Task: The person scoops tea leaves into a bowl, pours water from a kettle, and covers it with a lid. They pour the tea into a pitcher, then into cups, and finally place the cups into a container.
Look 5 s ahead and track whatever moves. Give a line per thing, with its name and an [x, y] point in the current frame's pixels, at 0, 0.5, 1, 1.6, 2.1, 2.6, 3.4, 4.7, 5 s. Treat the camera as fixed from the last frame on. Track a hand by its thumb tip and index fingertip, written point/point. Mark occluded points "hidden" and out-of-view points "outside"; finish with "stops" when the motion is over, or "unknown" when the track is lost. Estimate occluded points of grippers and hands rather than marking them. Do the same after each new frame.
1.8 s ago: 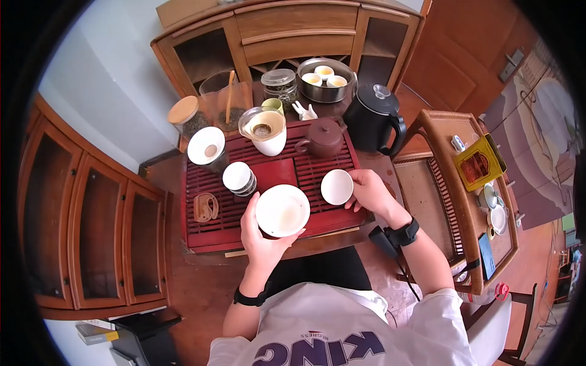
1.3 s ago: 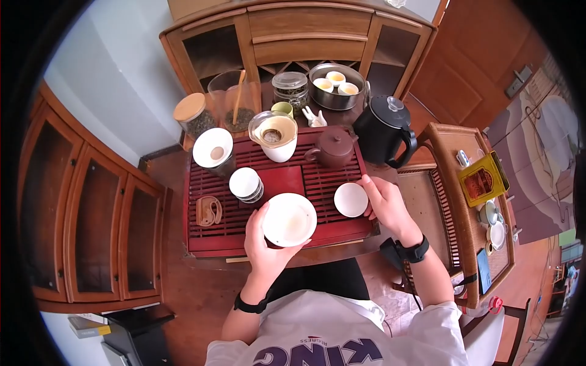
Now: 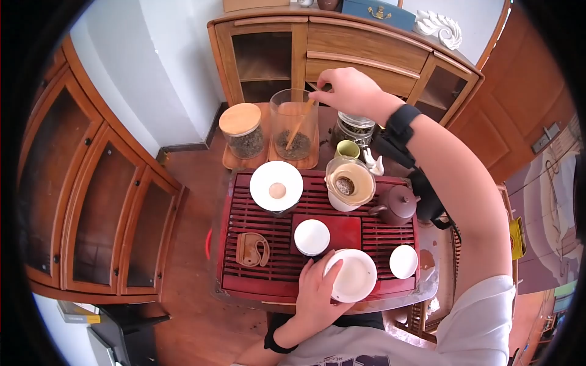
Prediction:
bamboo tea scoop: [300, 124] [297, 128] [300, 126] [294, 121] [298, 120] [308, 109] [315, 105] [300, 128] [299, 123]
right hand: [313, 97]/[325, 90] [305, 109]/[314, 100] [305, 103]/[313, 96] [297, 103]/[299, 101] [308, 99]/[308, 99] [326, 92]/[328, 96] [344, 94]/[343, 97] [309, 107]/[309, 107] [310, 102]/[310, 102]

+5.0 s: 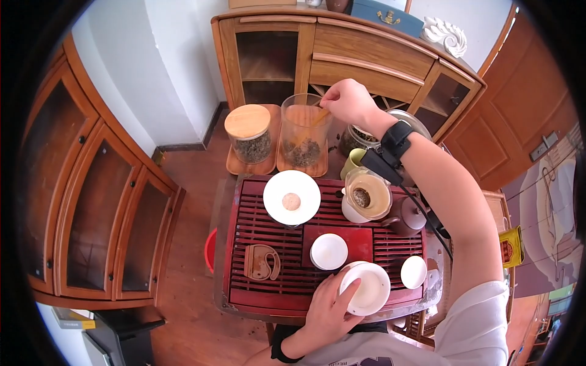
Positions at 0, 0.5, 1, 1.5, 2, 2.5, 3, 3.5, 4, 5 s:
bamboo tea scoop: [309, 128] [322, 114] [328, 109] [343, 109] [374, 131] [408, 257] [406, 270] [419, 222] [325, 93] [312, 135]
left hand: [362, 309]/[357, 278] [362, 310]/[357, 278] [361, 308]/[356, 278] [361, 307]/[356, 278] [360, 306]/[344, 273] [358, 302]/[332, 272] [362, 303]/[334, 271] [362, 303]/[339, 273] [362, 307]/[345, 275] [361, 314]/[357, 279]
right hand: [324, 107]/[323, 107] [345, 98]/[345, 101] [360, 103]/[357, 105] [376, 109]/[373, 110] [418, 133]/[413, 132] [449, 235]/[442, 237] [446, 253]/[442, 248] [469, 208]/[460, 209] [355, 74]/[356, 76] [318, 110]/[317, 108]

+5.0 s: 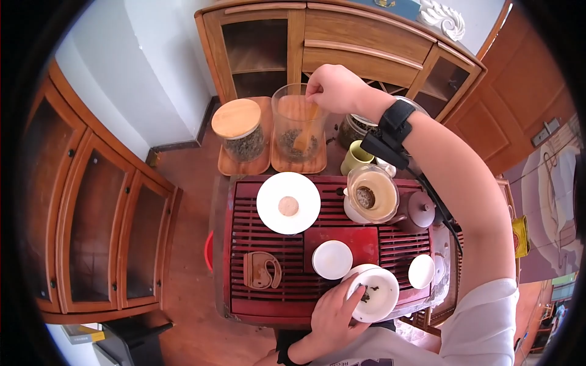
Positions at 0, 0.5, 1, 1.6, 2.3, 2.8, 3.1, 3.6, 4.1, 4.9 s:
bamboo tea scoop: [308, 128] [309, 114] [314, 107] [321, 99] [342, 94] [416, 204] [411, 269] [414, 267] [427, 180] [310, 128]
right hand: [313, 101]/[312, 98] [321, 89]/[323, 92] [342, 83]/[341, 88] [356, 86]/[352, 87] [384, 88]/[378, 90] [466, 189]/[454, 190] [458, 243]/[450, 246] [459, 248]/[454, 246] [487, 176]/[473, 172] [324, 101]/[319, 98]

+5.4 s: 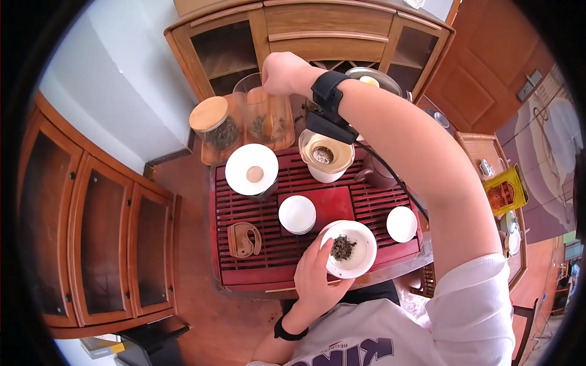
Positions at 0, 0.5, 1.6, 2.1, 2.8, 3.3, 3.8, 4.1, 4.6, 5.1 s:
bamboo tea scoop: [268, 117] [269, 114] [261, 105] stops
black gooseneck kettle: [423, 154] [423, 154] [423, 154] [423, 154] [434, 149] [439, 149] [482, 222] [455, 272] [435, 278] [431, 280]
right hand: [273, 86]/[269, 87] [273, 88]/[271, 89] [378, 123]/[372, 112] [460, 240]/[460, 238] [446, 167]/[450, 155] [451, 160]/[455, 161] [518, 221]/[518, 220] [499, 266]/[498, 254] [480, 282]/[482, 273] [477, 283]/[483, 276]

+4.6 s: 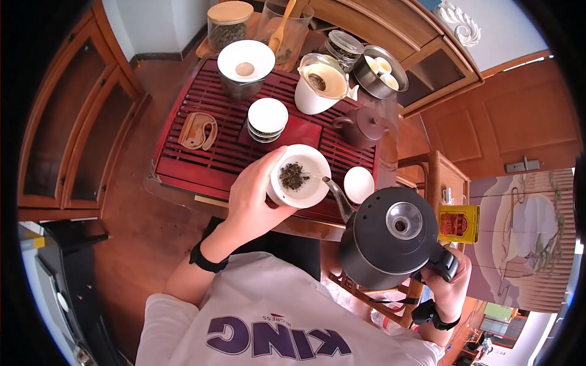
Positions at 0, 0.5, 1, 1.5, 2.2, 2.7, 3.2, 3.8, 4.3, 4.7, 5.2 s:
black gooseneck kettle: [389, 237] [383, 233] [383, 240] [387, 237] [389, 235] [387, 237] [392, 233] [391, 236] [391, 236] [414, 231] [441, 185]
right hand: [422, 274]/[427, 266] [421, 273]/[428, 269] [420, 278]/[429, 275] [423, 276]/[431, 272] [424, 275]/[432, 271] [422, 276]/[431, 271] [424, 273]/[435, 271] [425, 277]/[434, 274] [424, 276]/[433, 271] [452, 267]/[460, 260] [460, 221]/[462, 228]

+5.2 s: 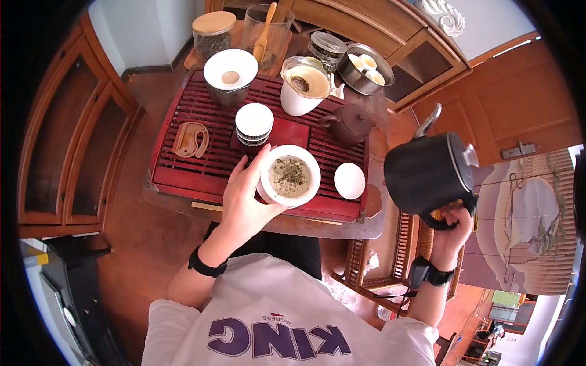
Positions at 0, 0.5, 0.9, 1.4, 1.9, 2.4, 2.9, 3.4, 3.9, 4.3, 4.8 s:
white gaiwan lid: [349, 181] [349, 181] [349, 181] [349, 181] [349, 181] [349, 178] [354, 166] [341, 164] [305, 174] [291, 177] [308, 171]
black gooseneck kettle: [428, 173] [405, 160] stops
right hand: [455, 208]/[457, 216] [421, 178]/[424, 181] [411, 178]/[414, 179] [422, 190]/[433, 189] [336, 194]/[354, 154] [337, 187]/[349, 164] [343, 177]/[354, 153] [357, 158]/[336, 147] [296, 185]/[302, 161] [283, 190]/[283, 166] [306, 181]/[306, 161]

